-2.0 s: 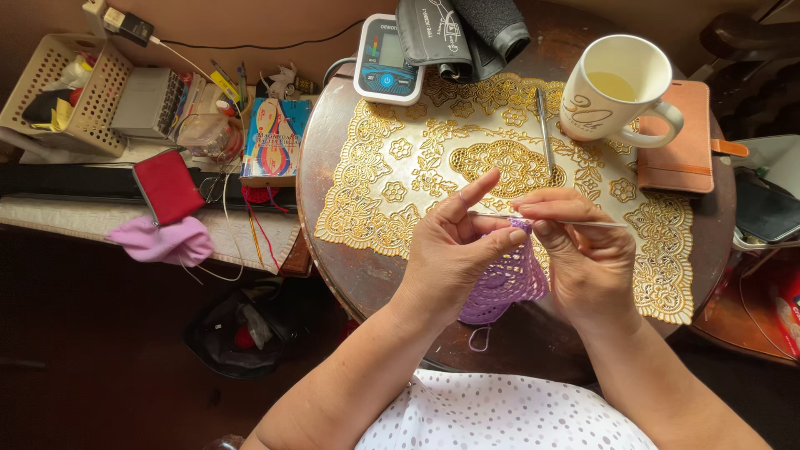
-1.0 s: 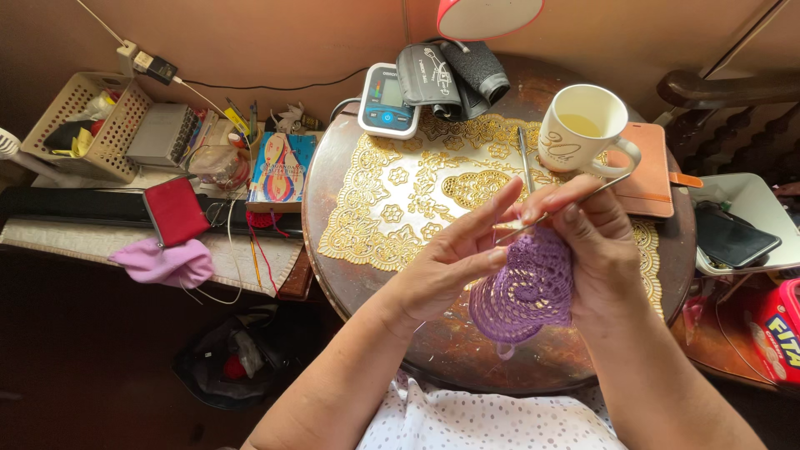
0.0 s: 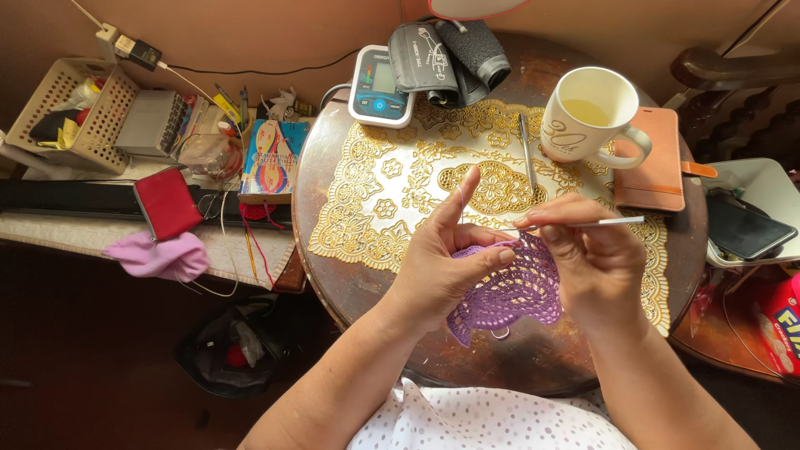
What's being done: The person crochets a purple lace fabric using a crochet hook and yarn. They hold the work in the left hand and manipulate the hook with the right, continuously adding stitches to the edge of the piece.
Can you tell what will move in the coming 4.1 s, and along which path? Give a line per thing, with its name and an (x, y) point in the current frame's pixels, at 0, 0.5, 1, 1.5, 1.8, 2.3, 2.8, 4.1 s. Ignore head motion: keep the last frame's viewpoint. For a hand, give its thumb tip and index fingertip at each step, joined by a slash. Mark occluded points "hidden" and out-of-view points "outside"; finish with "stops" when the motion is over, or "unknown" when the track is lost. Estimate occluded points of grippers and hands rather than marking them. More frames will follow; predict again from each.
purple crocheted lace piece: (510, 288) (504, 292) (489, 289) (482, 296) (476, 289) (492, 277) (482, 288) (497, 281)
metal crochet hook: (575, 224) (557, 224) (563, 212) (524, 257) (577, 240) (542, 227) (576, 228) (579, 224)
purple yarn strand: (481, 214) (460, 221) (456, 220) (451, 214) (456, 217) (459, 217) stops
left hand: (507, 256)/(472, 172) (500, 252)/(480, 187) (493, 256)/(483, 197) (493, 251)/(476, 192) (488, 255)/(485, 196) (493, 242)/(474, 182) (489, 242)/(483, 191) (497, 249)/(491, 197)
right hand: (542, 226)/(535, 227) (549, 229)/(544, 219) (566, 215)/(551, 214) (506, 263)/(497, 247) (559, 238)/(548, 231) (540, 233)/(530, 224) (562, 229)/(551, 228) (571, 225)/(559, 220)

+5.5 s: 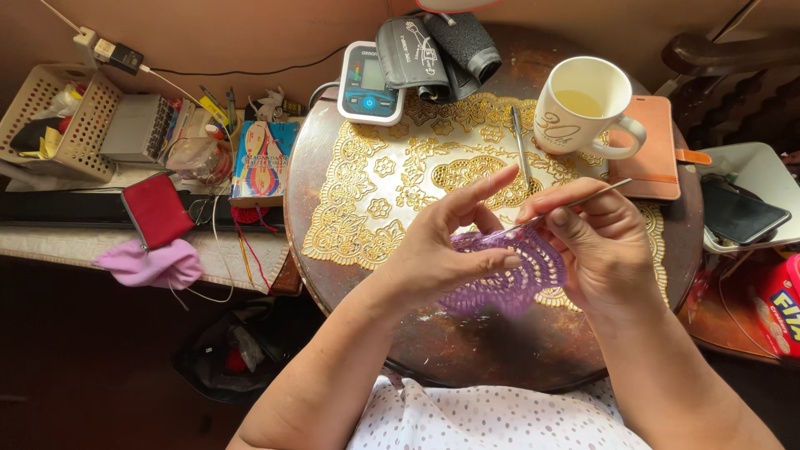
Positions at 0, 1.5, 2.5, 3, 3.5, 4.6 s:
purple crocheted lace piece: (506, 275) (463, 298) (457, 304) (458, 300) (477, 300) (496, 290)
metal crochet hook: (565, 206) (571, 225) (569, 211) (557, 209) (521, 245) (542, 213)
purple yarn strand: (480, 212) (441, 215) (451, 222) (453, 217) (453, 220) (469, 224)
left hand: (516, 269)/(514, 170) (485, 242)/(460, 186) (488, 247)/(479, 189) (490, 247)/(481, 188) (489, 243)/(475, 189) (496, 251)/(491, 199)
right hand: (558, 211)/(547, 205) (554, 227)/(538, 219) (568, 212)/(549, 211) (568, 202)/(546, 210) (507, 245)/(500, 239) (548, 215)/(537, 208)

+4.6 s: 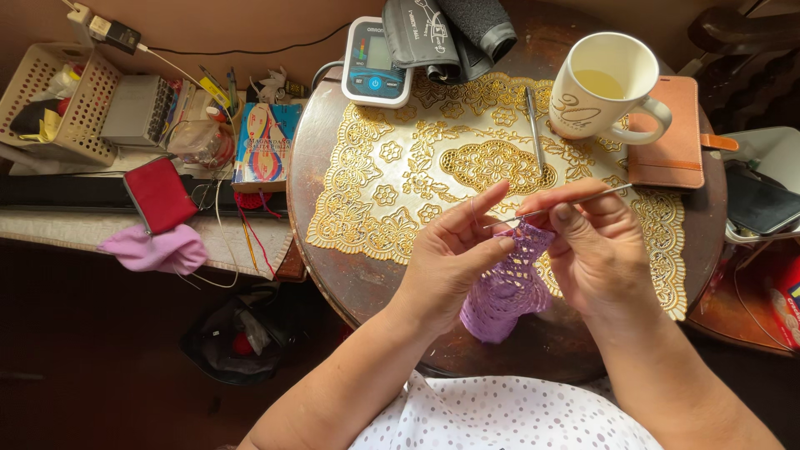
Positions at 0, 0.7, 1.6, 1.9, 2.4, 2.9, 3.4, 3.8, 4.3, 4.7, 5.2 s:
purple crocheted lace piece: (506, 288) (489, 292) (488, 292) (488, 292) (490, 290) (493, 288) (497, 289) (492, 301) (484, 299) (486, 300) (489, 291)
metal crochet hook: (559, 206) (586, 203) (591, 208) (590, 210) (572, 228) (579, 200) (559, 267) (541, 248) (574, 203) (520, 258) (586, 220)
purple yarn strand: (479, 216) (464, 215) (461, 215) (460, 216) (455, 215) (457, 212) (456, 211) (468, 220) (466, 216) stops
left hand: (507, 247)/(503, 189) (501, 243)/(497, 194) (498, 238)/(495, 197) (497, 238)/(492, 198) (496, 234)/(489, 196) (494, 235)/(487, 193) (500, 237)/(476, 177) (504, 246)/(496, 191) (503, 247)/(492, 188) (498, 237)/(484, 183) (498, 242)/(492, 191)
right hand: (565, 208)/(553, 201) (585, 207)/(570, 200) (579, 212)/(567, 212) (574, 214)/(564, 211) (542, 223)/(544, 216) (564, 205)/(554, 199) (527, 248)/(535, 241) (525, 248)/(522, 243) (584, 203)/(561, 206) (519, 256)/(498, 237) (581, 222)/(566, 221)

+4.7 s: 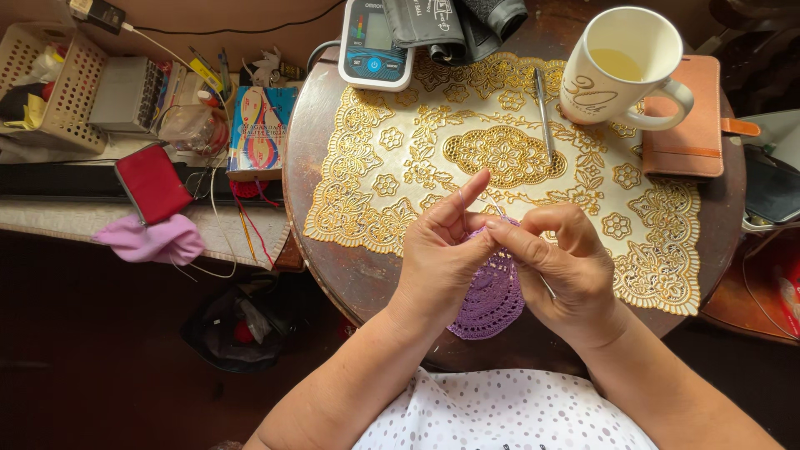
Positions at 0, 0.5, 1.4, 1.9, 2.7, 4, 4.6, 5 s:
purple crocheted lace piece: (489, 295) (492, 286) (506, 283) (556, 340) (517, 323) (504, 297) (494, 300) (496, 307)
metal crochet hook: (525, 252) (595, 212) (581, 215) (634, 236) (610, 248) (579, 218) (612, 237) (621, 227)
purple yarn strand: (464, 210) (461, 209) (490, 216) (484, 263) (500, 217) (486, 212) (474, 206) (481, 216)
left hand: (501, 230)/(486, 172) (502, 235)/(495, 181) (520, 245)/(518, 192) (492, 273)/(520, 252) (552, 270)/(510, 168) (523, 260)/(525, 183) (522, 250)/(507, 177) (519, 247)/(504, 171)
right hand: (524, 250)/(502, 231) (590, 215)/(574, 213) (551, 216)/(548, 214) (644, 236)/(622, 235) (605, 253)/(592, 250) (578, 221)/(570, 219) (580, 232)/(579, 225) (608, 223)/(596, 217)

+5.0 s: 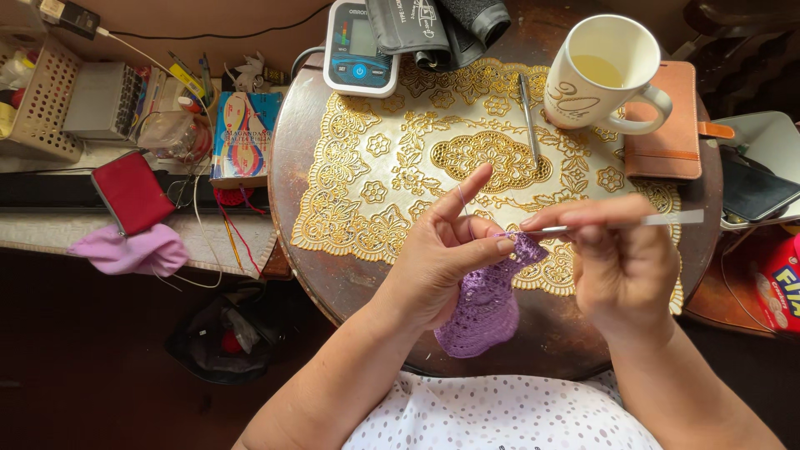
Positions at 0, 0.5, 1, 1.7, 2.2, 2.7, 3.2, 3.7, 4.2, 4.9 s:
purple crocheted lace piece: (482, 306) (487, 297) (479, 297) (491, 286) (509, 280) (538, 269) (645, 266) (629, 251) (535, 274) (528, 295)
metal crochet hook: (602, 224) (532, 249) (596, 204) (546, 239) (640, 209) (629, 203) (747, 150) (692, 134) (574, 167) (554, 177)
purple yarn strand: (466, 215) (458, 205) (463, 210) (474, 206) (488, 205) (523, 197) (528, 209) (368, 246) (183, 191) (407, 191)
left hand: (504, 246)/(488, 171) (504, 232)/(475, 165) (502, 241)/(493, 175) (508, 234)/(488, 173) (528, 234)/(514, 158) (554, 236)/(543, 158) (445, 277)/(434, 271) (161, 337)/(166, 326) (100, 346)/(107, 352) (340, 157)/(339, 62)
right hand: (590, 220)/(578, 214) (511, 238)/(509, 226) (592, 206)/(576, 202) (522, 232)/(520, 224) (625, 213)/(607, 211) (613, 206)/(607, 205) (733, 166)/(723, 175) (693, 155)/(687, 166) (571, 168)/(567, 168) (544, 178)/(535, 177)

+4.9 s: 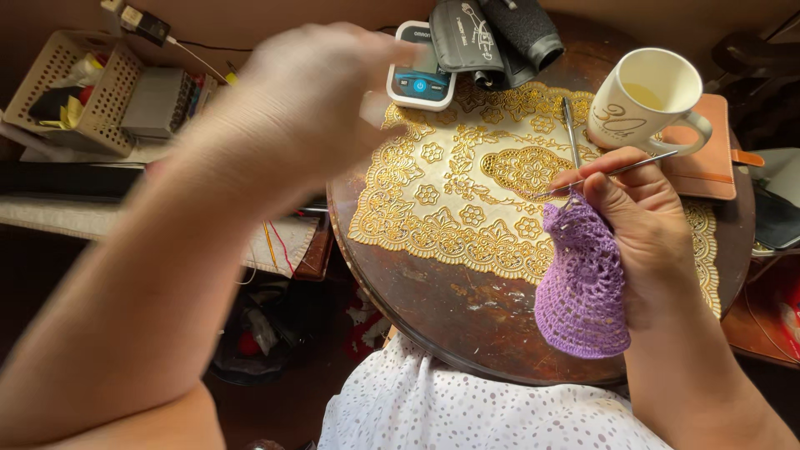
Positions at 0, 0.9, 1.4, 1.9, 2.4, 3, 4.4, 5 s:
purple crocheted lace piece: (581, 280) (578, 296) (617, 298) (581, 288) (594, 285) (535, 259) (533, 264) (525, 272)
metal crochet hook: (610, 174) (593, 189) (655, 197) (643, 202) (636, 205) (636, 197) (626, 198) (657, 220)
purple yarn strand: (475, 181) (506, 223) (573, 223) (556, 189) (565, 208) (529, 174) (516, 187) (514, 196)
left hand: (419, 147)/(426, 66) (497, 239)/(480, 122) (532, 190)/(555, 193) (570, 232)/(525, 113) (530, 212)/(544, 165) (553, 245)/(546, 149) (560, 231)/(540, 158) (559, 234)/(537, 170)
right hand: (601, 174)/(591, 175) (580, 195)/(575, 191) (651, 203)/(646, 197) (628, 206)/(623, 199) (622, 211)/(618, 207) (629, 201)/(621, 200) (621, 201)/(608, 198) (624, 221)/(618, 218)

